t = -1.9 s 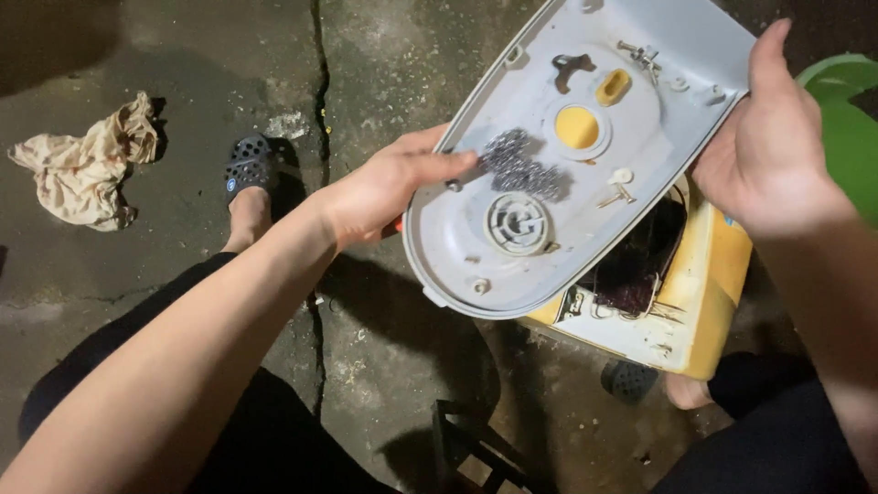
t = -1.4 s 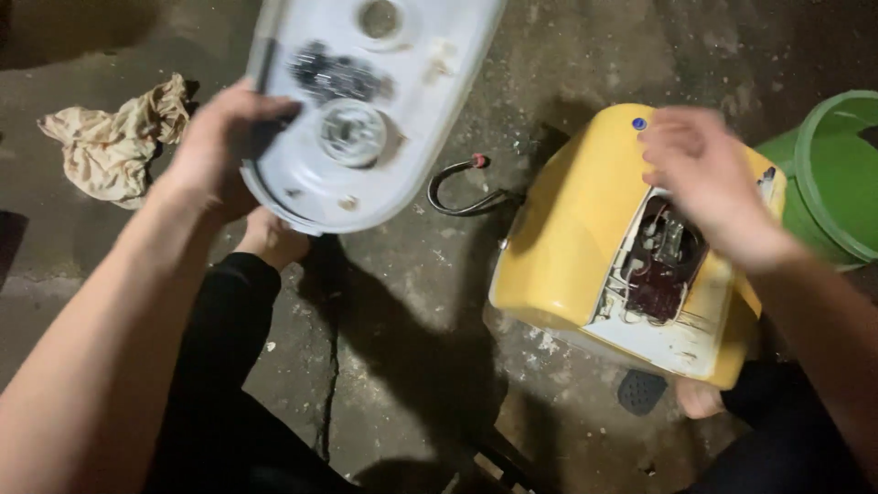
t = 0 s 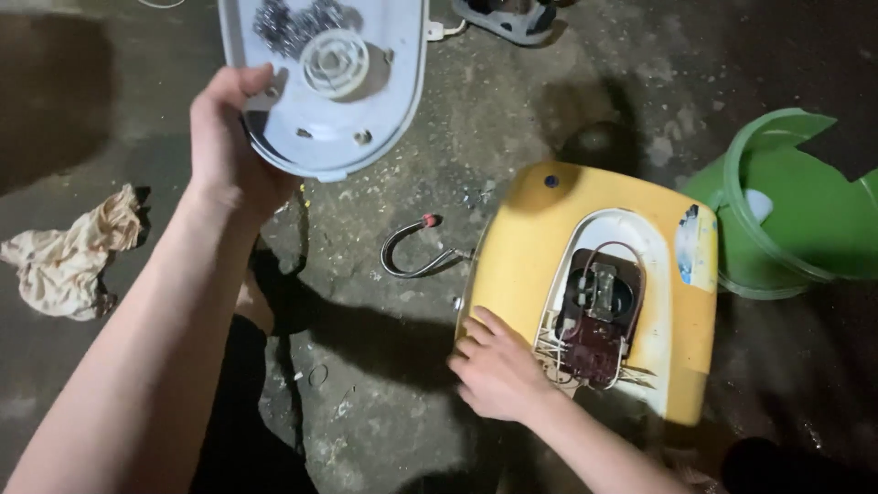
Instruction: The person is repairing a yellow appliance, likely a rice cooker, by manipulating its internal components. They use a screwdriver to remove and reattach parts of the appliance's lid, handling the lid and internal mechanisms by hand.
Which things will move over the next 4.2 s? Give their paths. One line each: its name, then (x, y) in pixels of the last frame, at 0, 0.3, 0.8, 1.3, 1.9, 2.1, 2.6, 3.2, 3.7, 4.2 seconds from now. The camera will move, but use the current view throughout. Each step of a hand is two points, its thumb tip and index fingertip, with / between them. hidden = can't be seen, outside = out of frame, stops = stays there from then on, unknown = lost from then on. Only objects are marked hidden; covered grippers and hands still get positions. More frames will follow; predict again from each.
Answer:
grey plastic appliance lid: (327, 34) (373, 41) (467, 86) (607, 104) (692, 171) (701, 180) (715, 174) (724, 180) (732, 149) (752, 206)
orange and blue screwdriver: hidden hidden hidden hidden hidden (582, 315) (601, 328) (610, 346) (603, 302) (625, 324)
yellow appliance body: (593, 291) (597, 298) (596, 310) (589, 339) stops
round yellow knob with white underside: (335, 63) (379, 92) (477, 153) (640, 173) (719, 255) (727, 267) (737, 269) (749, 283) (748, 242) (759, 280)
steel wool scrubber: (302, 22) (350, 45) (451, 109) (604, 130) (699, 202) (702, 212) (709, 210) (724, 220) (730, 170) (742, 224)
left hand: (253, 79)/(296, 57) (302, 91)/(330, 80) (402, 153)/(418, 131) (557, 177)/(559, 149) (636, 226)/(640, 216) (638, 233)/(639, 216) (640, 204)/(653, 267) (642, 199)/(669, 260) (618, 134)/(601, 164) (465, 280)/(418, 224)
right hand: (464, 388)/(466, 365) (466, 390)/(469, 369) (484, 388)/(487, 375) (647, 228)/(646, 208) (806, 196)/(737, 171) (830, 209)/(740, 186) (859, 207)/(751, 175) outside/(778, 187) (876, 198)/(782, 162) outside/(801, 200)

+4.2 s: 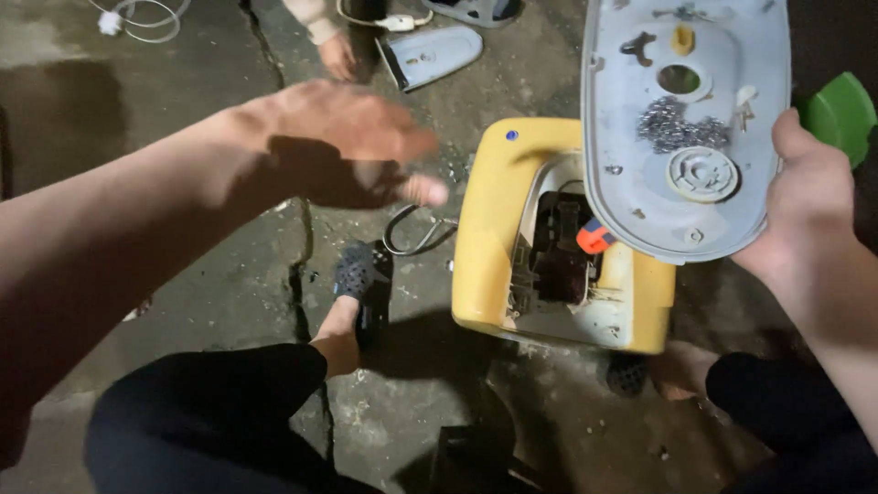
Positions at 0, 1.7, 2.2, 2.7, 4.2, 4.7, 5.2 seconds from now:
grey plastic appliance lid: (686, 110) (732, 179) (706, 155) (674, 126) (695, 59) (691, 52) (625, 76)
orange and blue screwdriver: (595, 236) (623, 258) hidden hidden hidden hidden hidden
round yellow knob with white underside: (701, 174) (757, 219) (733, 194) (703, 163) (684, 153) (684, 154) (626, 177)
steel wool scrubber: (680, 128) (737, 164) (712, 139) (681, 108) (673, 98) (669, 95) (612, 118)
right hand: (795, 119)/(727, 98) outside/(799, 139) unknown

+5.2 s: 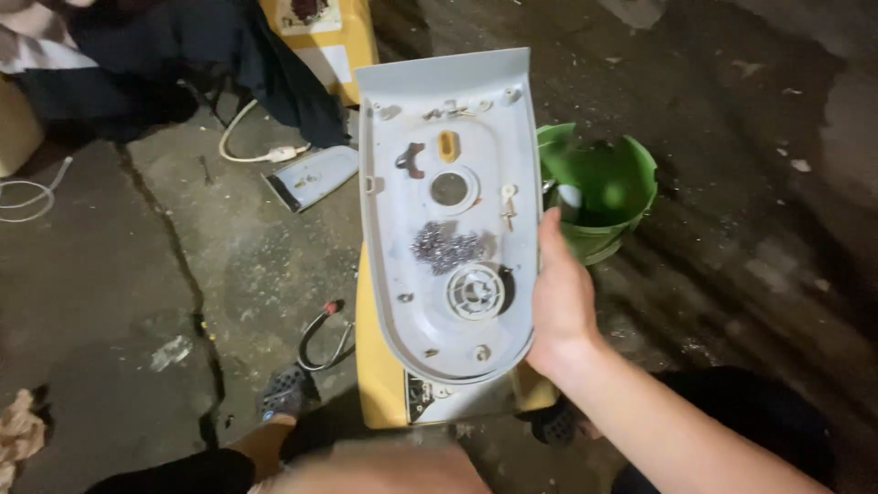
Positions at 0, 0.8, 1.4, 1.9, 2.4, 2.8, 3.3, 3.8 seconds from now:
grey plastic appliance lid: (450, 214) (437, 229) (434, 260) (421, 286) (404, 311) (403, 310) (392, 316) (389, 306)
orange and blue screwdriver: hidden (518, 216) (526, 228) (514, 249) (491, 267) (490, 265) (480, 271) (471, 270)
round yellow knob with white underside: (475, 292) (449, 312) (431, 327) (422, 363) (411, 388) (412, 388) (407, 393) (401, 376)
steel wool scrubber: (450, 247) (448, 239) (412, 280) (419, 316) (399, 343) (389, 337) (380, 342) (373, 330)
left hand: (449, 485)/outside (463, 275)/(465, 283) (409, 242)/(399, 207) (425, 281)/(450, 246) (426, 283)/(432, 264) (404, 267)/(407, 248) (390, 240)/(411, 186) (389, 227)/(400, 205)
right hand: (562, 214)/(512, 218) (524, 233)/(488, 251) (533, 259)/(495, 260) (522, 284)/(487, 282) (502, 299)/(471, 300) (499, 298)/(465, 295) (489, 303)/(469, 321) (471, 290)/(464, 300)

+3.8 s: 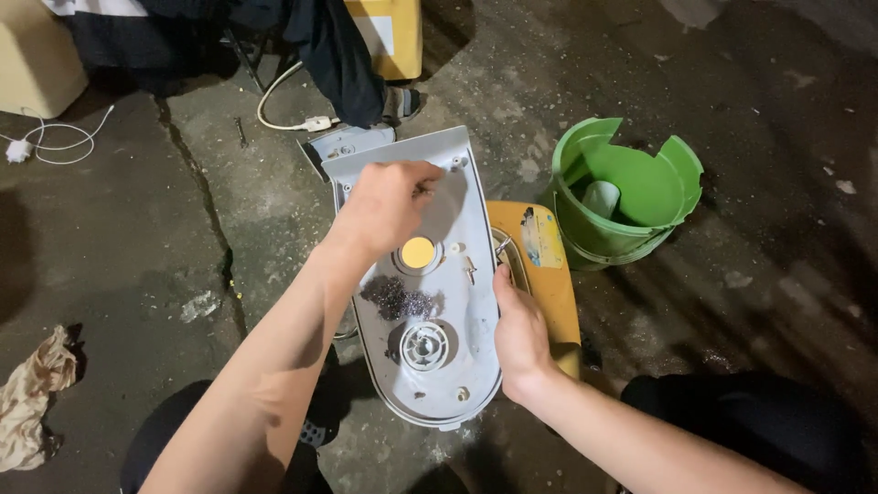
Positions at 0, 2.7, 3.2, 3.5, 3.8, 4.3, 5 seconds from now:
grey plastic appliance lid: (417, 277) (473, 307) (482, 310) (503, 339) (500, 321) (492, 271) (481, 228)
orange and blue screwdriver: (502, 248) hidden hidden (616, 341) (610, 310) (584, 242) (571, 211)
round yellow knob with white underside: (424, 346) hidden hidden hidden (547, 436) (509, 345) (481, 284)
steel wool scrubber: (399, 299) hidden hidden (529, 432) (522, 391) (488, 299) (442, 210)
left hand: (423, 198)/(437, 177) (384, 253)/(402, 234) (385, 246)/(406, 230) (387, 238)/(409, 225) (388, 206)/(404, 200) (450, 246)/(448, 211) (482, 319)/(493, 266)

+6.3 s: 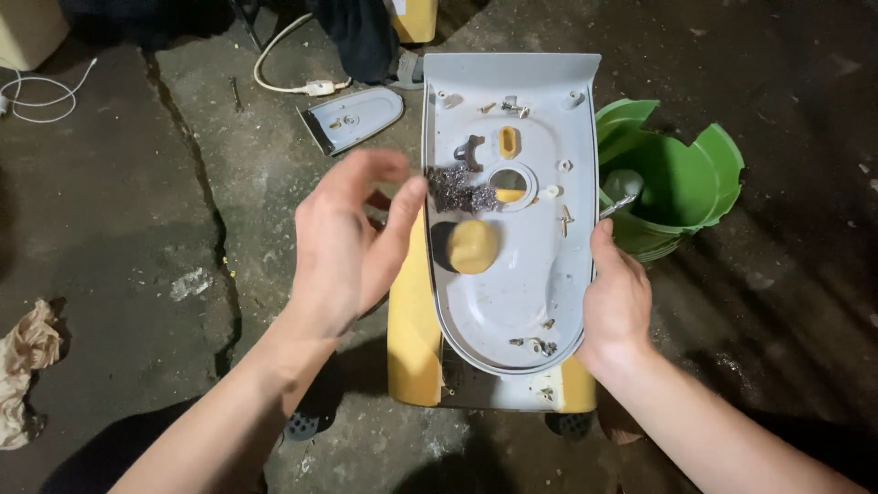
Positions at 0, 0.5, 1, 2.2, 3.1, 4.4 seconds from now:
grey plastic appliance lid: (510, 213) (513, 201) (469, 203) (413, 210) (506, 244) (490, 267)
orange and blue screwdriver: (616, 207) (617, 198) (690, 211) (491, 318) (592, 378) (516, 275)
yellow appliance body: (446, 350) (446, 350) (446, 350) (489, 303) (499, 367) (499, 367)
round yellow knob with white underside: (472, 247) (465, 226) (414, 225) (363, 222) (449, 260) (455, 274)
steel wool scrubber: (457, 191) (466, 176) (420, 179) (376, 181) (458, 220) (464, 252)
left hand: (417, 188)/(401, 166) (449, 235)/(437, 207) (393, 220)/(380, 188) (344, 217)/(336, 195) (413, 245)/(406, 213) (431, 269)/(427, 250)
right hand: (613, 229)/(576, 240) (612, 198)/(572, 223) (776, 122)/(728, 126) (497, 383)/(496, 329) (559, 253)/(549, 290) (506, 308)/(499, 302)

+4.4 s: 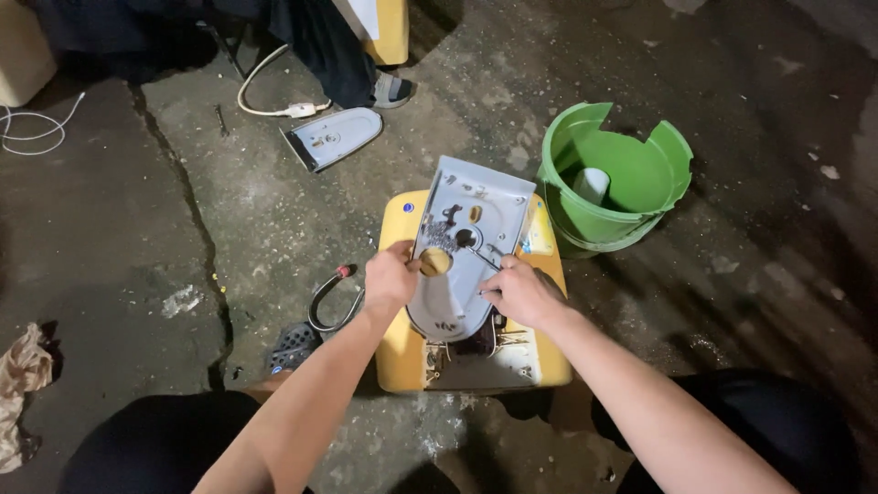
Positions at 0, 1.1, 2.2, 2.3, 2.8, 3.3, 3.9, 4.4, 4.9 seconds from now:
grey plastic appliance lid: (464, 250) (508, 248) (508, 248) (508, 248) (508, 248) (515, 244) (475, 246) (470, 251) (471, 262)
orange and blue screwdriver: (494, 265) (575, 351) (606, 387) (616, 397) (621, 405) (618, 407) (622, 426) (607, 408) (549, 409)
round yellow knob with white underside: (435, 261) (469, 243) (469, 243) (469, 243) (469, 243) (478, 231) (440, 230) (436, 235) (436, 245)
steel wool scrubber: (439, 236) (496, 228) (496, 228) (496, 228) (496, 228) (511, 221) (476, 221) (471, 226) (473, 235)
left hand: (416, 264)/(411, 248) (417, 282)/(383, 258) (421, 336)/(377, 297) (416, 339)/(376, 297) (426, 357)/(382, 315) (476, 303)/(471, 239) (410, 294)/(414, 285) (431, 297)/(436, 285) (488, 340)/(494, 326)
right hand: (486, 295)/(480, 291) (555, 291)/(551, 294) (569, 319)/(563, 315) (572, 325)/(566, 321) (581, 332)/(575, 328) (574, 338)/(567, 334) (573, 354)/(568, 353) (561, 330)/(555, 323) (497, 332)/(496, 323)

